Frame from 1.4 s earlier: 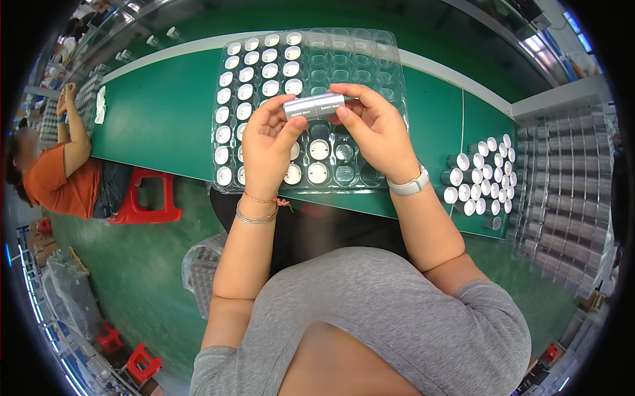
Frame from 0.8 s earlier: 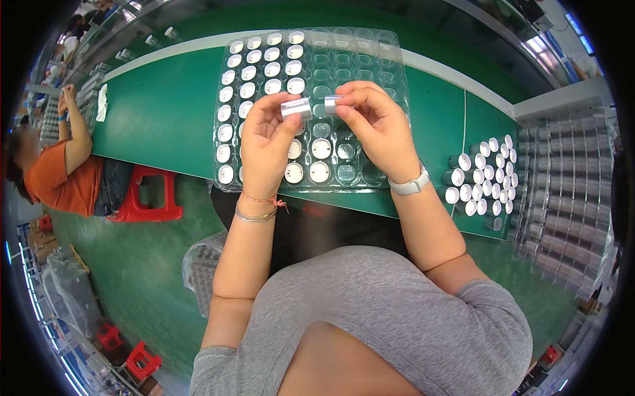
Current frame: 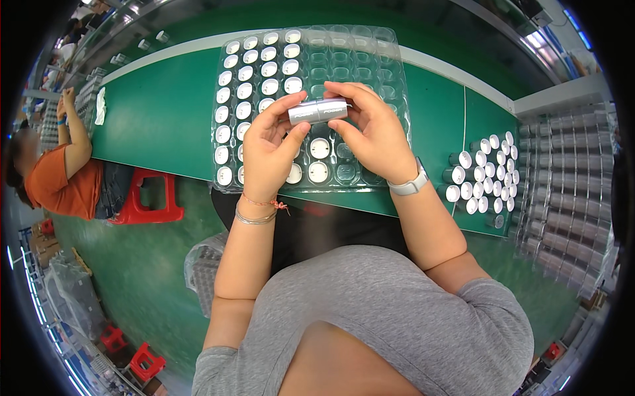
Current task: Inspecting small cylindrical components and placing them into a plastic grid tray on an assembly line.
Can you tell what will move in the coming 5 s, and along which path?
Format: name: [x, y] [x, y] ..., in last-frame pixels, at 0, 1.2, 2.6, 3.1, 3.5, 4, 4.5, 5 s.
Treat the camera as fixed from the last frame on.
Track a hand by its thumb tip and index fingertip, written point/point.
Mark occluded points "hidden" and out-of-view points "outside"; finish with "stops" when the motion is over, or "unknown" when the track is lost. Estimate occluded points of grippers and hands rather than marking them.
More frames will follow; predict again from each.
silver cylindrical shell with white interior: [304, 113] [295, 123] [297, 126] [302, 123] [301, 118] [299, 115] [306, 118] [309, 121]
left hand: [307, 125]/[300, 94] [315, 132]/[301, 105] [317, 135]/[299, 106] [315, 133]/[307, 110] [312, 128]/[295, 97] [308, 122]/[295, 90] [318, 136]/[309, 98] [319, 137]/[312, 100]
right hand: [336, 123]/[326, 86] [345, 115]/[322, 92] [355, 94]/[338, 82] [330, 117]/[325, 100] [331, 122]/[325, 100] [332, 125]/[328, 92] [329, 130]/[327, 96] [329, 134]/[322, 103]

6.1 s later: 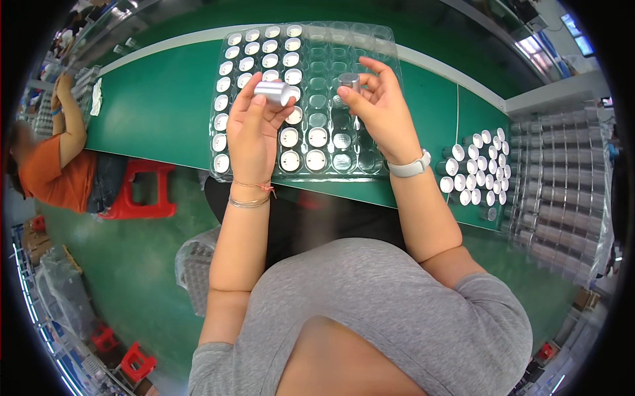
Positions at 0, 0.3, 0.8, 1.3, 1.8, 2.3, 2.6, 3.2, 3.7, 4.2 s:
silver cylindrical shell with white interior: [273, 93] [269, 90] [266, 90] [293, 91] [318, 93] [318, 94] hidden hidden hidden hidden
silver cylindrical shell with white interior: [348, 85] [333, 102] [323, 114] [323, 114] [323, 114] [323, 114] [323, 114] [323, 114] [323, 114] hidden
left hand: [263, 97]/[266, 77] [253, 96]/[261, 76] [249, 96]/[261, 76] [289, 102]/[286, 77] [283, 98]/[284, 77] [317, 109]/[308, 74] [351, 132]/[332, 82] [352, 127]/[341, 83] [354, 116]/[334, 75] [308, 73]/[329, 65]
right hand: [340, 89]/[350, 68] [322, 116]/[324, 89] [312, 130]/[310, 97] [304, 108]/[305, 73] [330, 99]/[321, 77] [336, 97]/[329, 73] [401, 104]/[392, 80] [498, 134]/[501, 131] [507, 128]/[510, 128] [368, 94]/[365, 90]

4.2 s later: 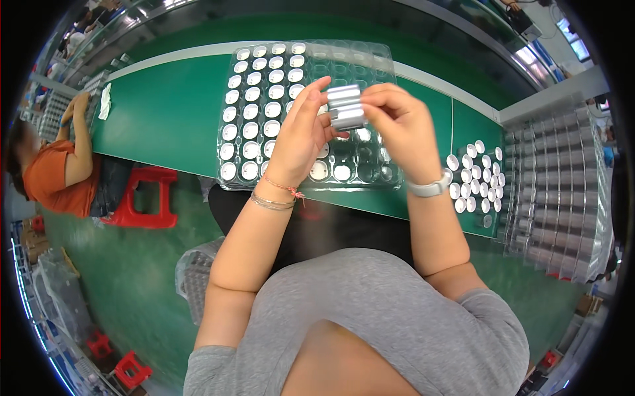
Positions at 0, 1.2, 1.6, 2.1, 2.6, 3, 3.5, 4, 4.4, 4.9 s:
silver cylindrical shell with white interior: [347, 117] [315, 116] [309, 116] stops
silver cylindrical shell with white interior: [343, 97] [336, 105] [336, 106] [340, 109] [337, 113] stops
left hand: [311, 88]/[330, 81] [307, 103]/[315, 100] [328, 125]/[318, 100] [325, 124]/[316, 103] stops
right hand: [365, 108]/[363, 105] [338, 106]/[338, 91] [343, 106]/[339, 90] [339, 118]/[339, 86] [338, 127]/[337, 81] [339, 127]/[340, 76] [339, 115]/[343, 78] [340, 109]/[335, 98] stops

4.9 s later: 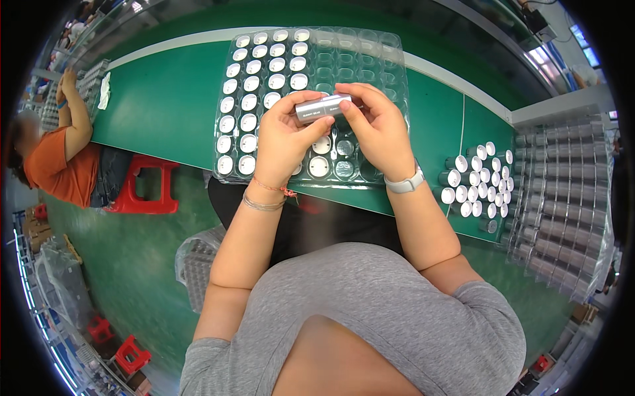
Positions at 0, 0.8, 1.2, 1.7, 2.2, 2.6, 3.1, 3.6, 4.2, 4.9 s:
left hand: [331, 120]/[322, 97] [320, 113]/[303, 84] [325, 122]/[306, 87] [328, 123]/[314, 93] stops
right hand: [342, 104]/[337, 90] [347, 111]/[344, 77] [343, 117]/[336, 84] unknown

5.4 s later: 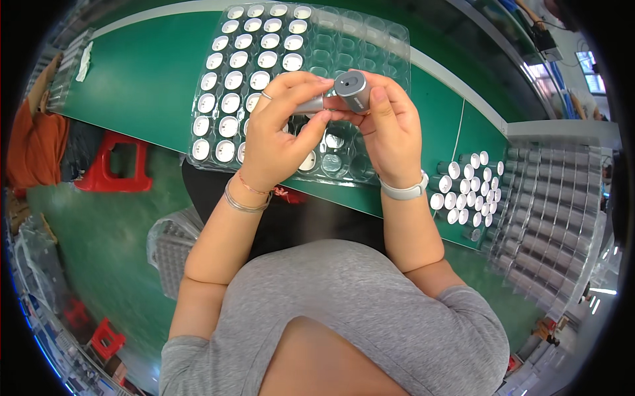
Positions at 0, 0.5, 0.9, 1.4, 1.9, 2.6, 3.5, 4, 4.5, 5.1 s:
silver cylindrical shell with white interior: [310, 104] [324, 109] [324, 110] [313, 104] [304, 109] [308, 110] [306, 92] [297, 87] [297, 88] [316, 91]
silver cylindrical shell with white interior: [352, 90] [363, 93] [362, 95] [376, 86] [370, 88] [368, 89] [340, 93] [346, 90] [340, 86] [345, 93]
left hand: [324, 115]/[330, 84] [331, 123]/[349, 85] [332, 127]/[345, 85] [328, 121]/[318, 83] [334, 118]/[306, 65] [323, 116]/[307, 71] [313, 106]/[298, 56] [298, 90]/[298, 66] [308, 97]/[295, 59] [317, 107]/[318, 61]
right hand: [379, 86]/[348, 72] [389, 76]/[351, 82] [387, 77]/[349, 81] [399, 76]/[364, 74] [394, 75]/[361, 73] [391, 76]/[361, 74] [337, 108]/[339, 75] [337, 99]/[341, 66] [340, 97]/[341, 63] [333, 109]/[338, 72]

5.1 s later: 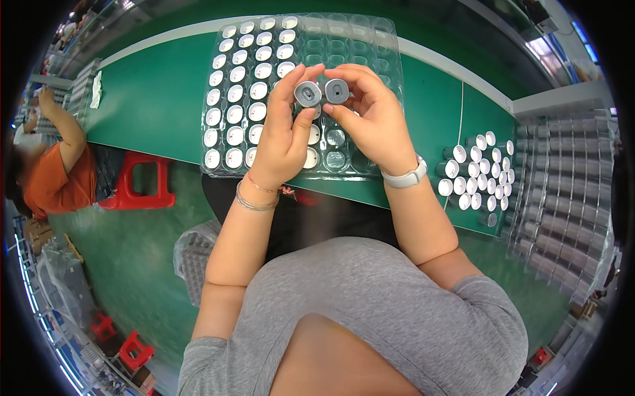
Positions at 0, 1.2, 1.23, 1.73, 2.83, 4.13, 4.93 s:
silver cylindrical shell with white interior: [308, 94] [306, 98] [308, 98] [319, 110] [311, 109] [311, 106] [305, 102]
silver cylindrical shell with white interior: [336, 92] [339, 92] [340, 94] [354, 111] [346, 116] [343, 115] [338, 109]
left hand: [312, 109]/[304, 66] [312, 113]/[285, 64] [312, 113]/[286, 66] [316, 119]/[281, 85] [302, 106]/[299, 97] [300, 103]/[302, 97] [296, 100]/[295, 92]
right hand: [328, 109]/[326, 74] [327, 111]/[329, 75] [328, 110]/[331, 77] [326, 125]/[327, 93] [320, 119]/[315, 95] [321, 117]/[315, 93] [316, 114]/[309, 89]

